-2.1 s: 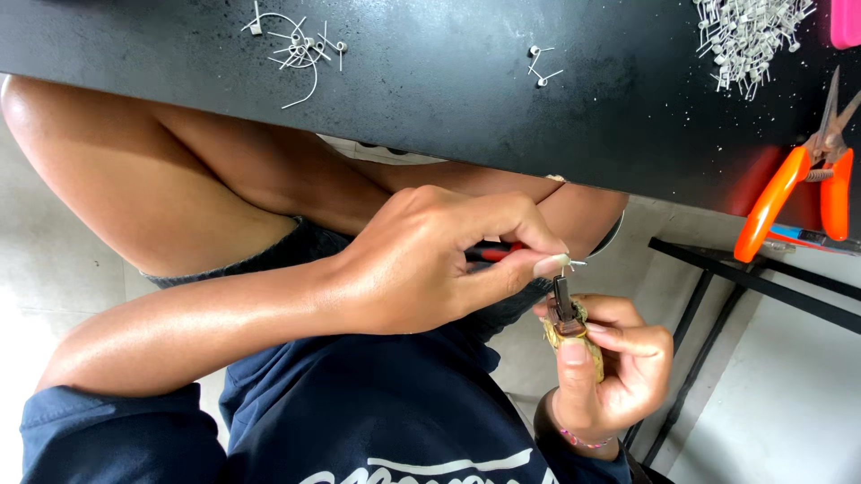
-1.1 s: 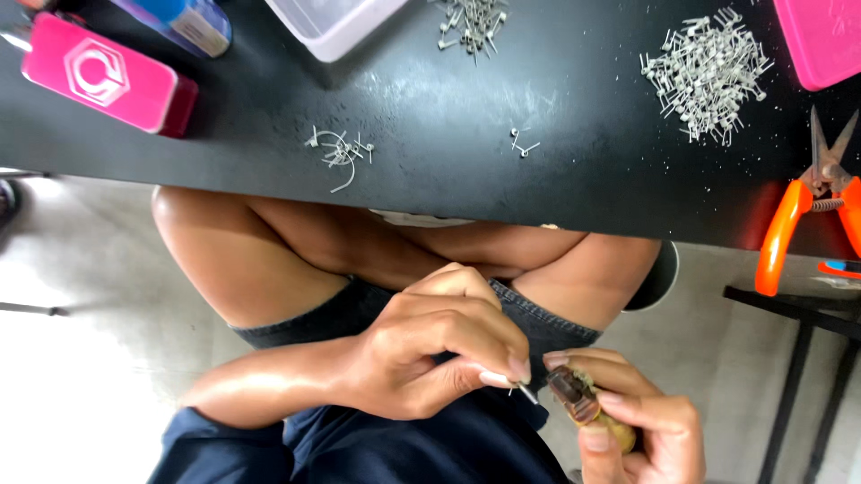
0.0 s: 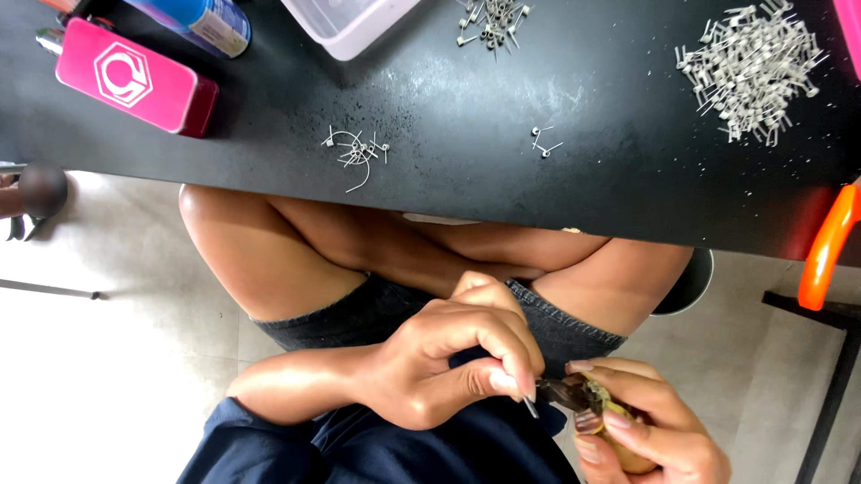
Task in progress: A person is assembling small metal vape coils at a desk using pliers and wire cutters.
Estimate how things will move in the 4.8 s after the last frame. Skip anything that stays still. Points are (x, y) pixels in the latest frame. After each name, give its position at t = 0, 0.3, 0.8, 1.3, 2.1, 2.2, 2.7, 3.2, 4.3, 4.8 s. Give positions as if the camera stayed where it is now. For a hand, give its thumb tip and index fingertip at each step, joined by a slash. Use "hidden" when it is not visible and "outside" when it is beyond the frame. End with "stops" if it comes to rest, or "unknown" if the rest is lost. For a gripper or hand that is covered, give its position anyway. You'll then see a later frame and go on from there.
pliers with yellow taped handles: (595, 414) (593, 408) (578, 379) (556, 407) (543, 380) (542, 381) (538, 379) (547, 378) outside outside
small red-handled screwdriver: (530, 405) (532, 403) (492, 387) (486, 353) (486, 334) (484, 332) (485, 329) (493, 340) (482, 411) (468, 403)
small wire coil: (527, 398) hidden hidden hidden hidden hidden hidden hidden hidden (511, 471)
left hand: (513, 373)/(523, 388) (515, 380)/(530, 389) (519, 394)/(533, 363) (526, 378)/(526, 379) (530, 337)/(522, 343) (531, 334)/(523, 341) (535, 331)/(531, 340) (537, 340)/(534, 346) outside/(507, 440) (469, 477)/(531, 447)
right hand: (590, 429)/(607, 412) (602, 435)/(618, 414) (597, 400)/(617, 389) (596, 438)/(614, 419) (584, 415)/(616, 409) (581, 413)/(614, 409) (577, 414)/(607, 409) (589, 415)/(621, 408) outside (571, 472)/outside

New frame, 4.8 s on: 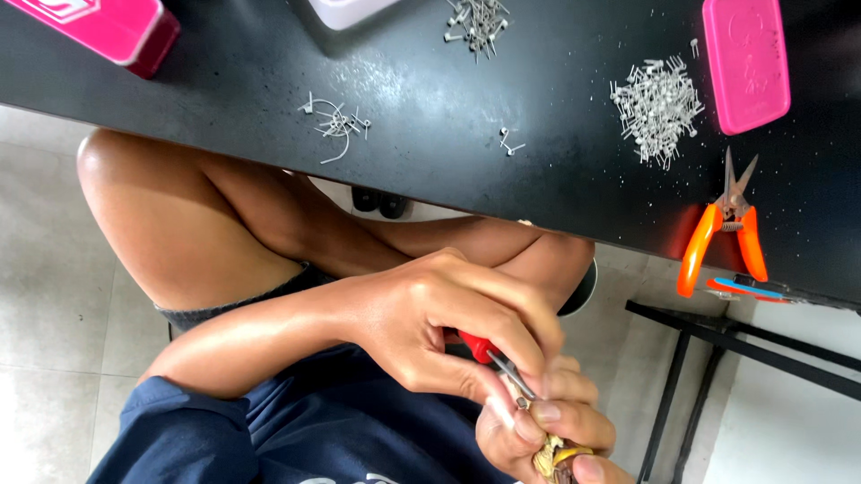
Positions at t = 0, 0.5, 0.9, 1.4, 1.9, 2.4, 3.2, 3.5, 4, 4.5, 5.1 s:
pliers with yellow taped handles: (562, 458) (582, 441) (571, 434) (580, 413) (569, 404) (517, 328) (509, 330) stops
small red-handled screwdriver: (479, 347) (483, 339) (492, 341) (497, 340) (474, 338) (459, 330) (503, 255) (558, 223) (556, 218) (557, 216) (562, 202)
orange-handled wire cutters: (727, 221) (727, 221) (727, 221) (727, 221) (727, 221) (727, 221) (791, 210) (607, 278) (588, 273) (585, 273) (626, 269)
small wire coil: (522, 401) (518, 406) hidden hidden hidden hidden hidden hidden (617, 231) (618, 229) (630, 215)
left hand: (493, 405)/(531, 384) (505, 383)/(531, 393) (508, 371)/(534, 384) (519, 372)/(544, 380) (510, 369)/(529, 374) (510, 346)/(514, 346) (563, 267)/(565, 267) (614, 219)/(619, 231) (598, 204)/(615, 222) (602, 202)/(619, 219) (618, 203)/(627, 208)
right hand: (533, 424)/(583, 459) (541, 431)/(598, 450) (525, 415)/(573, 417) (536, 409)/(579, 392) (512, 403)/(562, 395) (491, 329)/(509, 307) (727, 238)/(791, 213) (597, 316)/(642, 264) (586, 319)/(616, 265) (587, 317)/(619, 263) (638, 303)/(670, 253)

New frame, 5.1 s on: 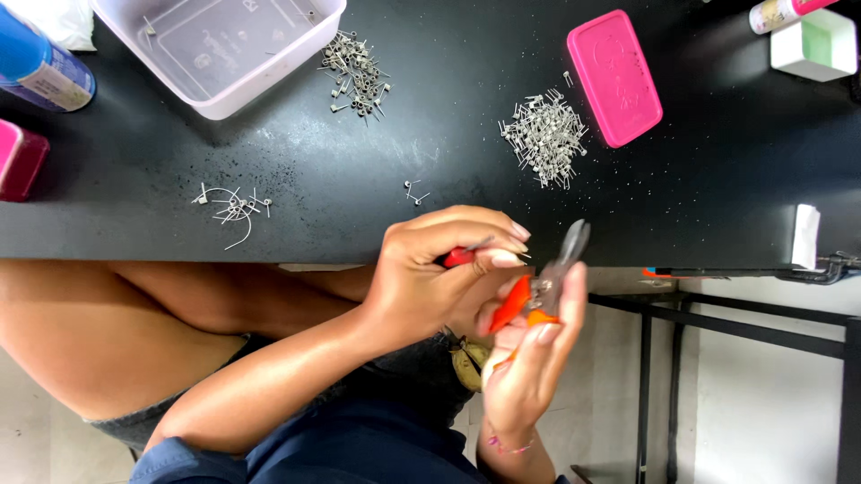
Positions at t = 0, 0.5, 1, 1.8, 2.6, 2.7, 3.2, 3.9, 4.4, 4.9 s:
small red-handled screwdriver: (460, 257) (398, 241) (357, 258) (375, 333) (374, 333) (374, 333) (376, 335) (404, 344) (411, 353) (394, 319)
orange-handled wire cutters: (541, 298) (624, 221) (632, 230) stops
small wire coil: (525, 255) (454, 238) (397, 225) (397, 225) (486, 155) (497, 146) hidden hidden hidden hidden
small wire coil: (417, 200) (417, 200) (417, 200) (417, 200) (417, 200) (417, 200) (444, 188) (468, 339) (460, 352) (447, 310)
left hand: (508, 251)/(517, 253) (363, 232)/(381, 239) (368, 235)/(379, 208) (387, 334)/(400, 327) (382, 332)/(397, 324) (383, 332)/(397, 324) (392, 338)/(408, 323) (420, 347)/(424, 341) (437, 355)/(437, 337) (435, 307)/(433, 323)
right hand: (554, 331)/(579, 274) (607, 222)/(653, 188) (554, 236)/(554, 217) (427, 235)/(423, 218) (445, 202)/(452, 198) (469, 190)/(479, 174) (447, 199)/(442, 204) (474, 341)/(467, 333) (475, 351)/(466, 344) (439, 362)/(452, 339)

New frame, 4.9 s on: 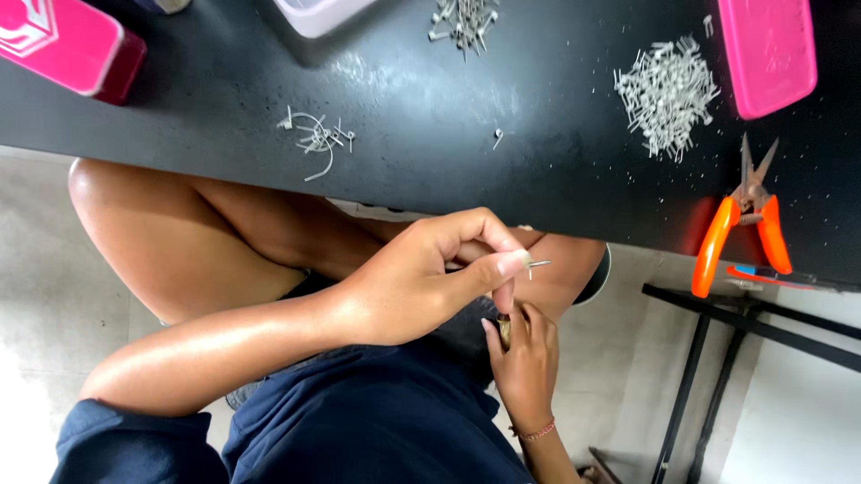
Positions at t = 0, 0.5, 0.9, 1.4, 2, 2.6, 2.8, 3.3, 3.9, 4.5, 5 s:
pliers with yellow taped handles: (506, 329) (545, 340) (547, 329) (542, 329) (542, 332) (542, 336) (541, 333) (541, 337) (543, 341) (550, 333) (549, 338)
small red-handled screwdriver: (471, 266) (477, 266) (463, 268) (461, 267) (453, 270) (466, 276) (465, 279) (466, 282) (467, 279) (480, 258) (484, 265)
left hand: (520, 260)/(512, 278) (521, 263)/(515, 278) (515, 262)/(514, 265) (508, 262)/(510, 252) (497, 265)/(493, 283) (498, 275)/(514, 276) (501, 278)/(516, 277) (503, 279)/(514, 289) (504, 276)/(516, 284) (480, 244)/(527, 243) (507, 254)/(525, 242)
right hand: (490, 321)/(507, 301) (566, 342)/(561, 319) (551, 335)/(563, 324) (540, 333)/(557, 326) (551, 338)/(560, 327) (544, 344)/(560, 337) (538, 341)/(558, 337) (549, 350)/(561, 336) (540, 349)/(561, 339) (539, 341)/(566, 345) (541, 348)/(570, 350)

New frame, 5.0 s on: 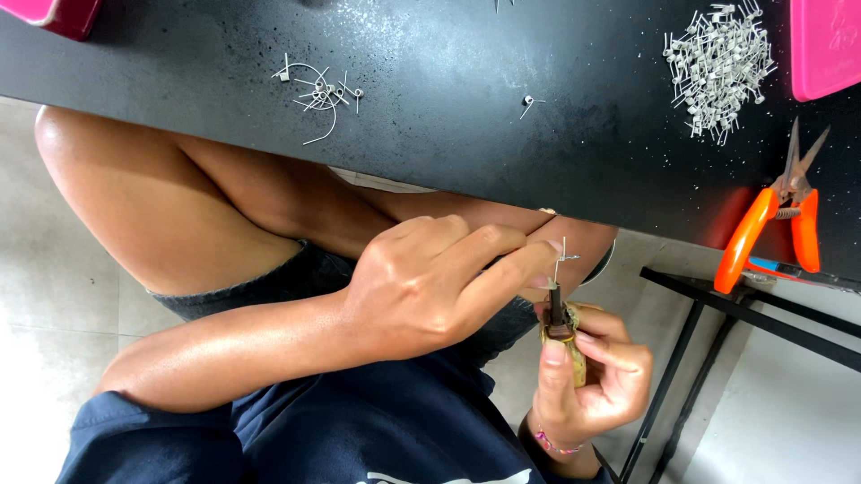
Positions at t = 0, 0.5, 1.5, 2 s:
small red-handled screwdriver: (504, 258) (505, 262) (558, 289) (528, 275)
small wire coil: (561, 258) (557, 262) (555, 290) (543, 274)
left hand: (532, 248)/(554, 234) (540, 275)/(556, 238) (540, 288)/(544, 271) (525, 270)/(539, 279)
right hand: (554, 346)/(585, 349) (553, 349)/(584, 349) (563, 350)/(592, 345) (556, 337)/(583, 331)

